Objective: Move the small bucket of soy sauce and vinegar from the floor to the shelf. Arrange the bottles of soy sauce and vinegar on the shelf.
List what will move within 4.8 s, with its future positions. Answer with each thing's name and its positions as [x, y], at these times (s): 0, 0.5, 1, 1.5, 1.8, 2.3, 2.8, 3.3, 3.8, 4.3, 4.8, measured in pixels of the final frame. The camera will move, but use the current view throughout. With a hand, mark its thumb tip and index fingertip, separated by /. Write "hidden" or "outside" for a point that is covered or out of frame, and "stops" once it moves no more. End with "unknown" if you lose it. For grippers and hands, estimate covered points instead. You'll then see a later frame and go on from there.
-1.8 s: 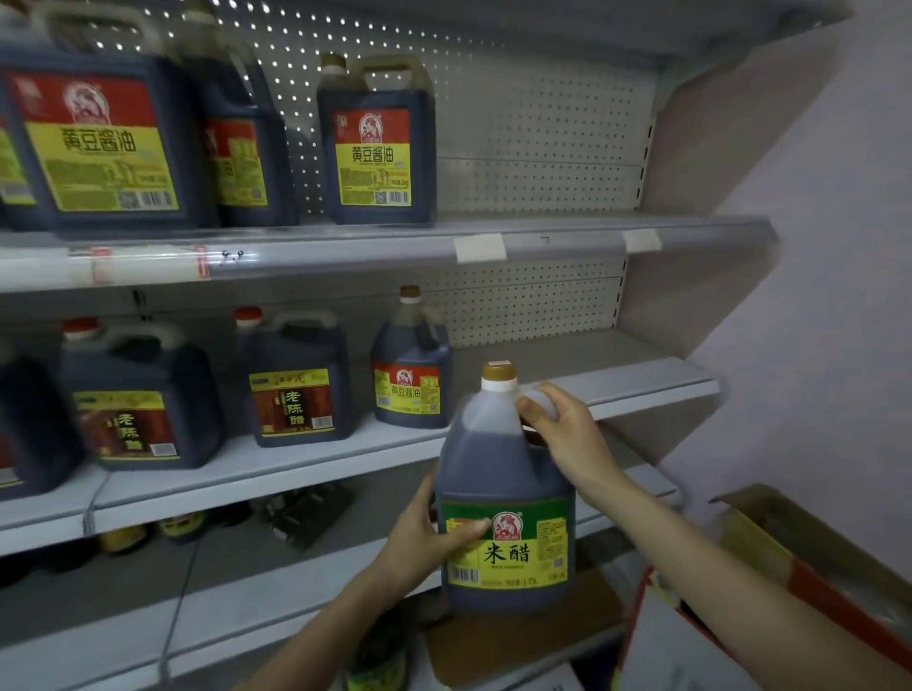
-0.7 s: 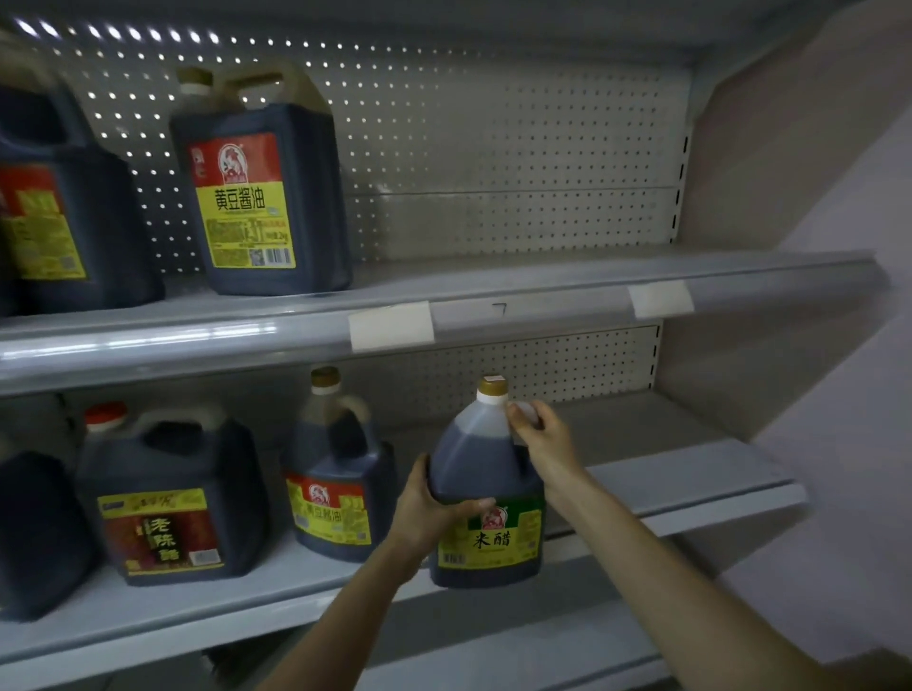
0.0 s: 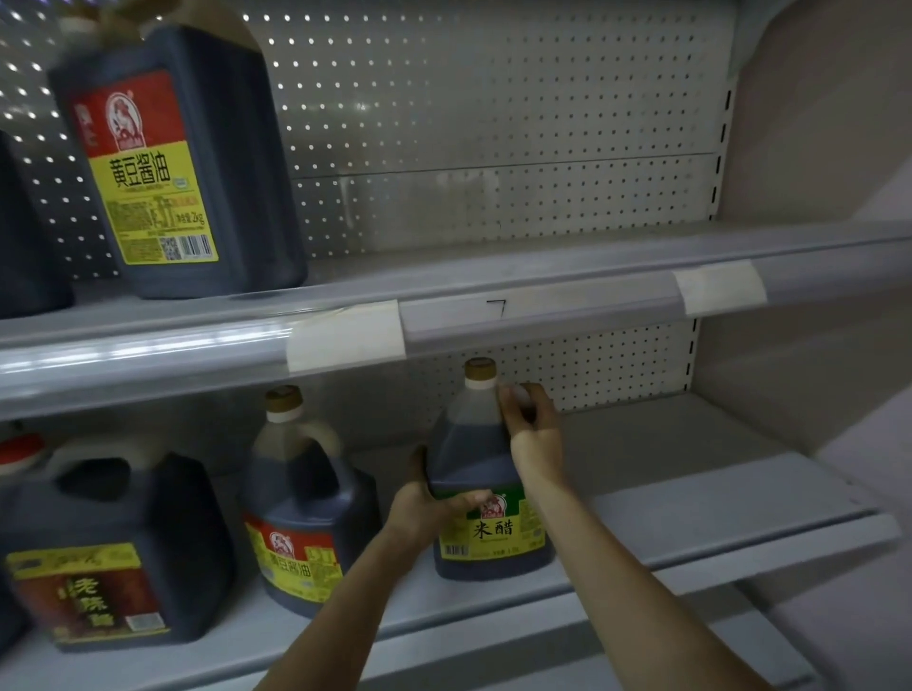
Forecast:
square soy sauce jug with gold cap: [178, 157] [178, 157] [178, 157] [178, 157] [178, 157] [178, 157] [178, 157] [178, 157] [178, 157] [174, 173] [197, 179]
left hand: [496, 503]/[453, 466] [487, 500]/[446, 461] [352, 572]/[346, 471] outside unknown
right hand: [501, 387]/[502, 393] [488, 404]/[506, 407] [479, 510]/[522, 477] [101, 626]/[284, 453] outside/[149, 323] outside outside outside outside/[137, 34] [60, 89]/outside [157, 103]/[221, 50]

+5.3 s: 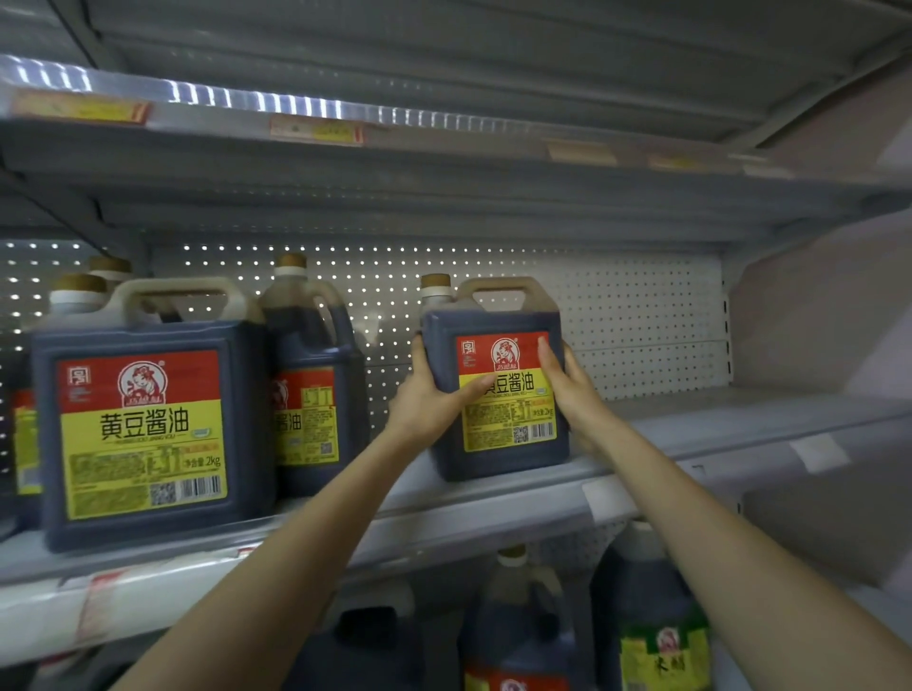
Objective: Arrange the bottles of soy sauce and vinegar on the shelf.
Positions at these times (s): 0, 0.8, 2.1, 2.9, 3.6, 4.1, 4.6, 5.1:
square soy sauce jug with gold cap: [497, 382] [543, 379] stops
tapered soy sauce jug with gold cap: [314, 388] [314, 388] [314, 388] [317, 390] [346, 389] [330, 391] [351, 392] [381, 390]
left hand: [506, 376]/[429, 327] [563, 396]/[461, 330] [304, 370]/[253, 273] [263, 403]/[218, 324] [272, 393]/[219, 301] [347, 323]/[287, 232] [378, 287]/[343, 284] [414, 285]/[357, 310]
right hand: [530, 339]/[537, 333] [580, 353]/[584, 348] [341, 420]/[360, 330] [300, 371]/[354, 364] [353, 369]/[405, 356] [394, 356]/[415, 318] [501, 327]/[528, 285] [498, 330]/[533, 297]

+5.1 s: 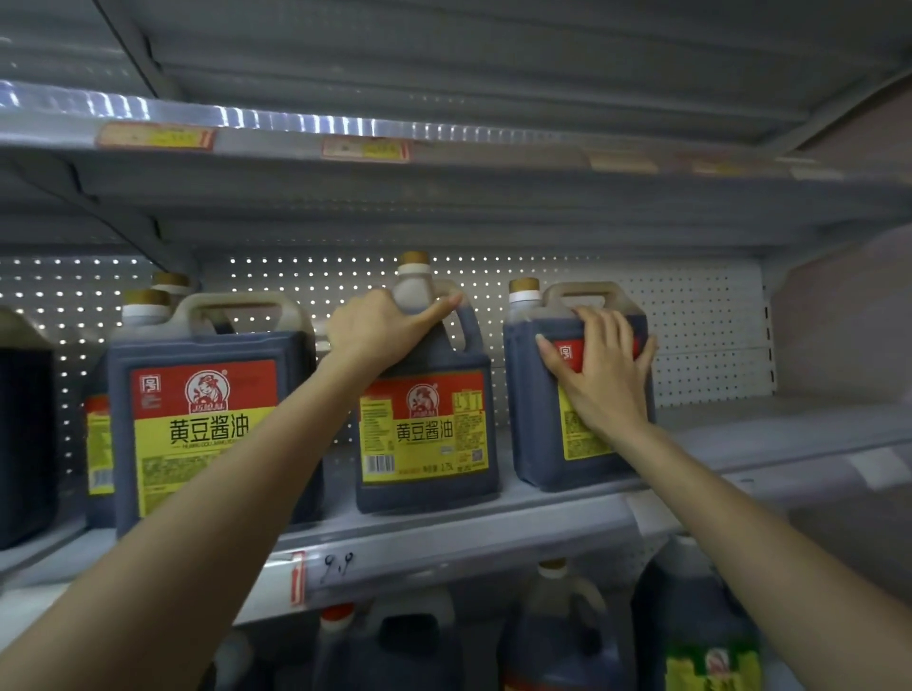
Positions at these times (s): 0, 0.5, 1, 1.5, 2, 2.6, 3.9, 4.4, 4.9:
tapered soy sauce jug with gold cap: [423, 399] [441, 396] [453, 396] [446, 392] stops
square soy sauce jug with gold cap: [214, 420] [214, 420] [214, 420] [214, 420] [214, 420] [206, 423] [280, 416] [312, 411] [297, 413]
left hand: [456, 295]/[399, 320] [449, 310]/[416, 299] [463, 310]/[423, 305] [445, 437]/[396, 335] [194, 394]/[142, 286] [193, 377]/[142, 310] [278, 379]/[226, 276] [315, 377]/[259, 280] [205, 331]/[160, 286]
right hand: [540, 339]/[573, 306] [543, 338]/[573, 308] [543, 341]/[574, 308] [525, 422]/[547, 337] [315, 426]/[377, 332] [366, 388]/[418, 311] [387, 364]/[412, 309] [414, 362]/[436, 309] [237, 366]/[260, 302]

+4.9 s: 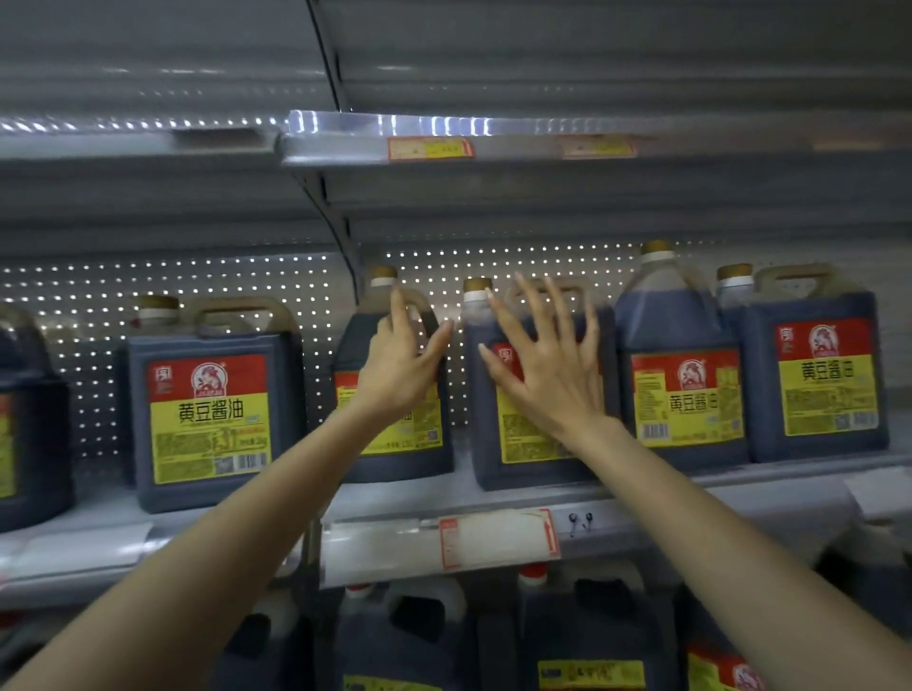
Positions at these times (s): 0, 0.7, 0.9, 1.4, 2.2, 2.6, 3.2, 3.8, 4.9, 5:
square soy sauce jug with gold cap: [217, 406] [217, 406] [217, 406] [217, 406] [217, 406] [217, 406] [217, 406] [217, 406] [247, 403] [243, 403]
left hand: [455, 316]/[398, 278] [420, 330]/[367, 294] [418, 333]/[374, 292] [411, 322]/[376, 292] [417, 319]/[389, 300] [424, 310]/[389, 299] [428, 306]/[385, 287] [342, 347]/[307, 286] [203, 383]/[192, 380] [200, 385]/[193, 380]
right hand: [483, 346]/[492, 290] [481, 364]/[503, 307] [482, 363]/[502, 307] [481, 365]/[502, 307] [482, 365]/[502, 307] [481, 366]/[501, 308] [481, 366]/[502, 309] [360, 417]/[369, 351] [328, 395]/[345, 336] [332, 392]/[341, 337]

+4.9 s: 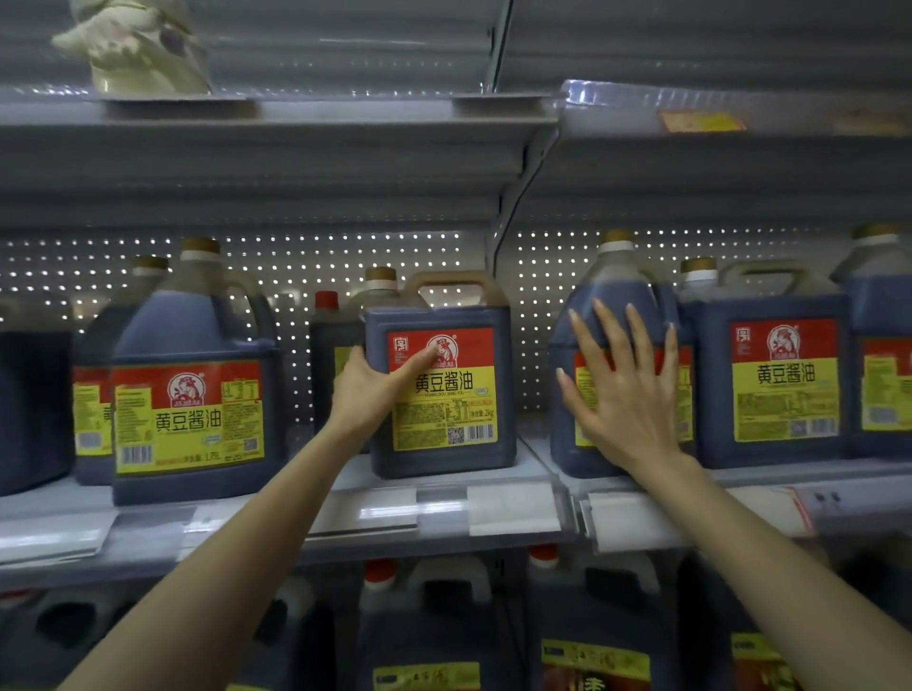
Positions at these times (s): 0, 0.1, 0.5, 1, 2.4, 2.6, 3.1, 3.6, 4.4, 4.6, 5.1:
square soy sauce jug with gold cap: [439, 376] [439, 377] [440, 377] [483, 376] stops
tapered soy sauce jug with gold cap: [197, 388] [197, 388] [197, 388] [197, 388] [197, 388] [197, 388] [209, 384] [175, 386] [152, 388] stops
square soy sauce jug with red cap: [335, 368] [335, 368] [335, 368] [335, 368] [335, 368] [335, 368] [335, 368] [335, 368] [335, 368] [335, 368] [365, 378]
left hand: [436, 354]/[396, 352] [435, 356]/[399, 352] [436, 357]/[403, 352] [475, 354]/[446, 347] [381, 345]/[354, 270] [314, 377]/[280, 288] [290, 415]/[252, 351] [258, 408]/[237, 351] [333, 364]/[303, 296] [384, 314]/[371, 267] [411, 291]/[400, 304]
right hand: [561, 370]/[575, 312] [566, 367]/[572, 313] [571, 364]/[580, 310] [571, 362]/[578, 314] [403, 351]/[403, 296] [403, 351]/[412, 294] [403, 354]/[424, 293] stops

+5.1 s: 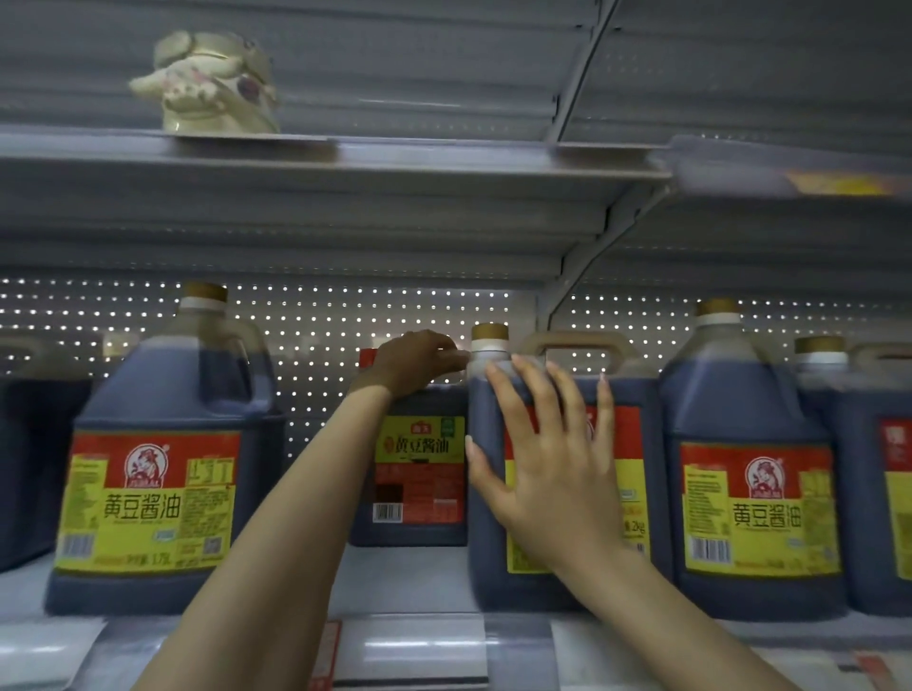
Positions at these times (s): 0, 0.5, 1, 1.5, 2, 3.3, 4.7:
square soy sauce jug with red cap: [413, 453] [398, 452] [372, 478] stops
left hand: [467, 353]/[451, 366] [439, 346]/[422, 353] [454, 349]/[431, 351] [442, 337]/[436, 349] [404, 462]/[396, 386] outside [219, 327]/[207, 321]
right hand: [475, 435]/[498, 362] [475, 436]/[498, 363] [473, 433]/[499, 367] [460, 444]/[493, 368] [510, 537]/[535, 447] outside/[171, 545] [63, 463]/[116, 387]

